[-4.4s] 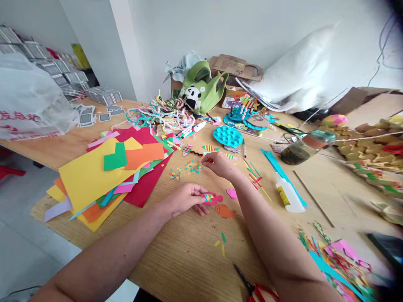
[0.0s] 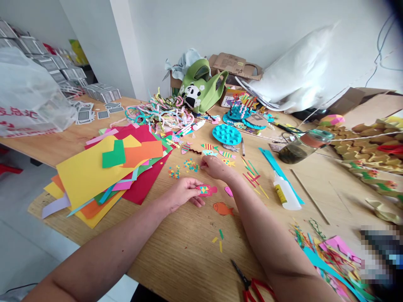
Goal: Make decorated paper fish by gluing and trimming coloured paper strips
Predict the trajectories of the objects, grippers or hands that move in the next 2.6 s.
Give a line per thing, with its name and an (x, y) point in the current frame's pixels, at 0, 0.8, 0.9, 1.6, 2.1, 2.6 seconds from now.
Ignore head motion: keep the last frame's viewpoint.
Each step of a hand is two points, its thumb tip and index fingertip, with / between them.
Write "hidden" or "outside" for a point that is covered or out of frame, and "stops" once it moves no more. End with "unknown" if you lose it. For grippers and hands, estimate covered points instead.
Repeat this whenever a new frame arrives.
red paper fish with coloured triangles: (207, 190) (207, 190) (206, 190) (205, 189) (189, 166) (187, 165)
left hand: (208, 193)/(209, 190) (207, 193)/(208, 190) (208, 193)/(208, 190) (206, 191)/(208, 188) (190, 169)/(190, 166) (189, 166)/(188, 168)
right hand: (203, 167)/(201, 167) (202, 167)/(201, 167) (202, 167)/(201, 167) (206, 165)/(204, 167) (201, 160)/(202, 161) (197, 166)/(192, 163)

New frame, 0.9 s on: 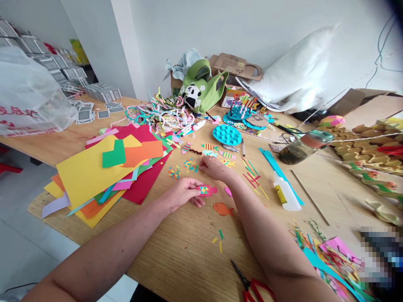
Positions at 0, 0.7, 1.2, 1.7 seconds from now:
red paper fish with coloured triangles: (207, 190) (206, 189) (189, 166) (187, 165)
left hand: (208, 193)/(208, 190) (206, 191)/(208, 188) (190, 169)/(190, 166) (189, 166)/(188, 168)
right hand: (202, 167)/(201, 167) (206, 165)/(204, 167) (201, 160)/(202, 161) (197, 167)/(192, 163)

